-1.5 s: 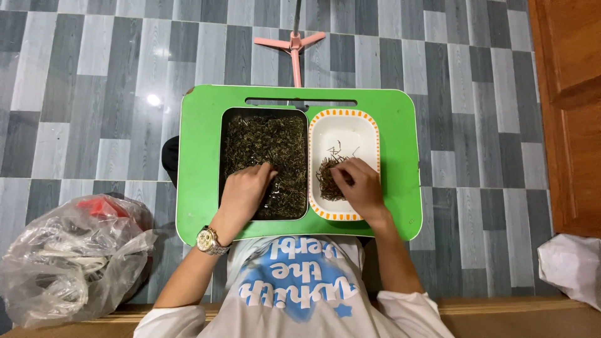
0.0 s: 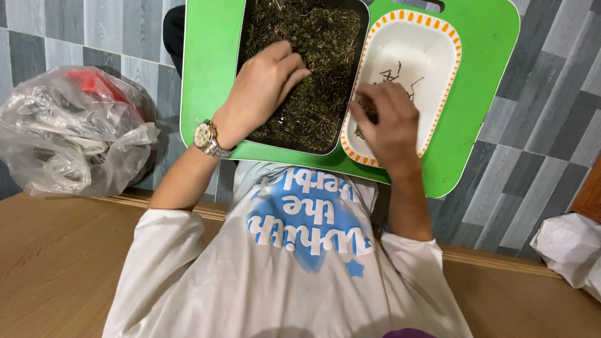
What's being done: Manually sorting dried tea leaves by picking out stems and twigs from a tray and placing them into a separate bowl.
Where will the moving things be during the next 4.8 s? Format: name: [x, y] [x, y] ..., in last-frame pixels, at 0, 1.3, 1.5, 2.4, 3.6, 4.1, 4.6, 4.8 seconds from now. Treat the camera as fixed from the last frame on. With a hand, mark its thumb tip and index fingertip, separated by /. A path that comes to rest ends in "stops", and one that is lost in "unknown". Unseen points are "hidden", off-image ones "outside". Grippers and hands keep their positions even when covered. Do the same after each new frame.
left hand: [311, 72]/[294, 76] [307, 77]/[310, 78] [302, 77]/[298, 77] [296, 116]/[297, 111] [290, 87]/[293, 83] [289, 91]/[289, 88] [310, 105]/[312, 101] [316, 108]/[317, 104]
right hand: [348, 102]/[358, 92] [358, 108]/[363, 109] [335, 107]/[345, 104] [323, 82]/[331, 77] [323, 84]/[329, 77] [319, 78]/[323, 73] [316, 98]/[316, 92] [322, 101]/[320, 98]

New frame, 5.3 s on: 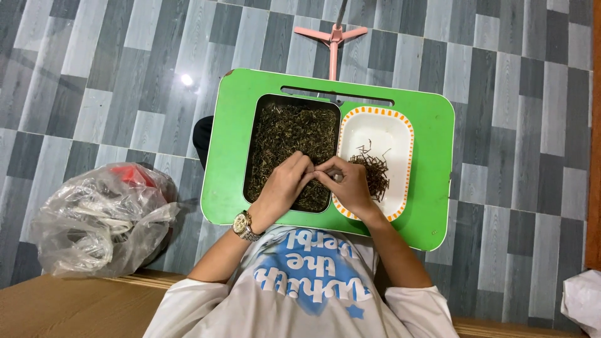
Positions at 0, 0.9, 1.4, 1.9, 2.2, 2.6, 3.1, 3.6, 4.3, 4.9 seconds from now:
thin brown tea stem: hidden hidden hidden hidden hidden hidden [287, 162] [301, 182] [360, 160] hidden
left hand: [315, 174]/[311, 174] [282, 165]/[289, 160] [281, 173]/[286, 173] [286, 171]/[285, 171] [294, 175]/[283, 175] [299, 175]/[286, 178] [284, 160]/[285, 166] [300, 185]/[301, 183] [283, 167]/[284, 164] [283, 166]/[290, 160]
right hand: [318, 171]/[317, 168] [360, 169]/[363, 155] [295, 135]/[295, 125] [276, 121]/[285, 121] [286, 125]/[292, 124] [323, 134]/[330, 137] [371, 156]/[374, 153] [301, 180]/[307, 180] [361, 162]/[361, 155] [306, 153]/[307, 155]

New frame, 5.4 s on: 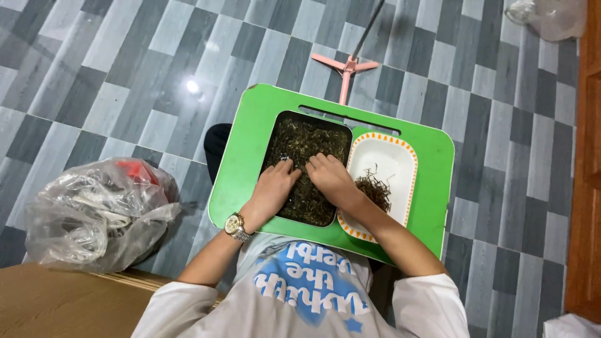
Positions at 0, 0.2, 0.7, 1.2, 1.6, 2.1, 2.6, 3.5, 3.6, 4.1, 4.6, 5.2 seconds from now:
left hand: [289, 181]/[298, 176] [295, 181]/[296, 177] [297, 183]/[296, 181] [290, 179]/[297, 174] [291, 156]/[284, 158] [291, 155]/[300, 152] [289, 160]/[297, 157] [287, 162]/[294, 161] [286, 164]/[294, 161] [285, 170]/[295, 163] stops
right hand: [313, 170]/[309, 167] [311, 171]/[311, 172] [327, 192]/[324, 190] [350, 195]/[347, 189] [349, 198]/[354, 197] [352, 197]/[356, 193] [356, 193]/[353, 191] [349, 192]/[348, 189] [347, 192]/[346, 190] [340, 196]/[340, 194] [340, 193]/[340, 191] [336, 196]/[338, 194]

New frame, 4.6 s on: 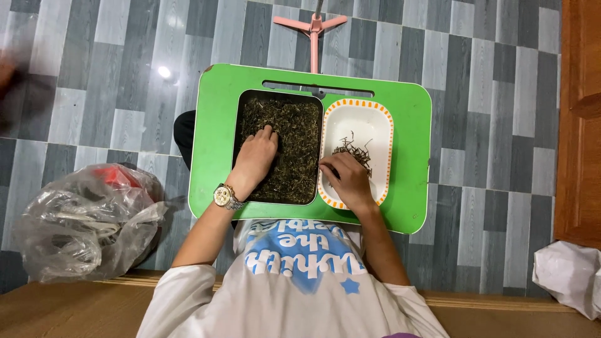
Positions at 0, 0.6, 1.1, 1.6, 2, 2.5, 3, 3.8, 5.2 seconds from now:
left hand: [264, 152]/[273, 143] [265, 152]/[275, 145] [285, 141]/[284, 123] [268, 149]/[282, 131] [281, 133]/[275, 131] [253, 121]/[261, 118] [267, 127]/[275, 124] [310, 149]/[305, 150] [273, 130]/[284, 107]
right hand: [320, 165]/[320, 163] [318, 169]/[319, 167] [318, 170]/[324, 169] [339, 163]/[338, 162] [334, 155]/[336, 150] [318, 141]/[321, 134] [324, 149]/[326, 143] [316, 151]/[316, 149] [338, 152]/[338, 150]

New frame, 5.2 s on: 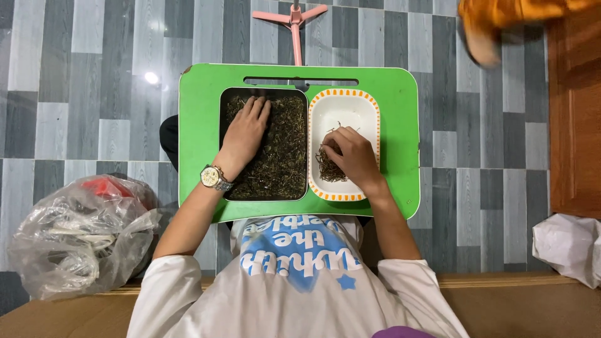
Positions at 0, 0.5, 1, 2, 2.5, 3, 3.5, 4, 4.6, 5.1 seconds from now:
left hand: [258, 129]/[267, 104] [252, 124]/[261, 115] [247, 115]/[250, 114] [260, 124]/[265, 116] [265, 129]/[264, 124] [262, 126]/[264, 120] [251, 125]/[256, 122] [271, 101]/[277, 95] [266, 125]/[269, 121] [284, 170]/[281, 166]
right hand: [325, 145]/[325, 143] [322, 147]/[323, 145] [320, 145]/[322, 141] [317, 149]/[320, 147] [316, 149]/[317, 146] [314, 152]/[316, 150] [314, 155]/[316, 153] [315, 156]/[315, 151] [307, 158]/[309, 154] [287, 163]/[287, 163]

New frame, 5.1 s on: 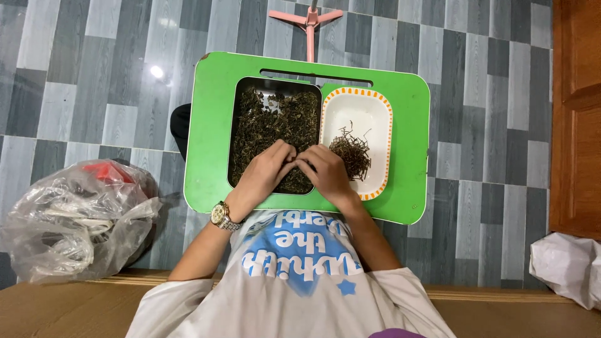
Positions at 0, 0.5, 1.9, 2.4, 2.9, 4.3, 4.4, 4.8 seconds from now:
thin brown tea stem: [296, 160] [351, 151] hidden hidden hidden hidden hidden hidden
left hand: [296, 164]/[293, 160] [282, 162]/[276, 131] [268, 137]/[274, 130] [269, 137]/[277, 135] [302, 162]/[299, 166] [267, 122]/[282, 111] [272, 117]/[284, 110] [270, 121]/[279, 112]
right hand: [297, 159]/[298, 159] [350, 151]/[350, 150] [343, 152]/[346, 153] [339, 151]/[342, 153] [304, 162]/[306, 165] [342, 155]/[345, 151] [340, 155]/[341, 153] [337, 153]/[337, 153]

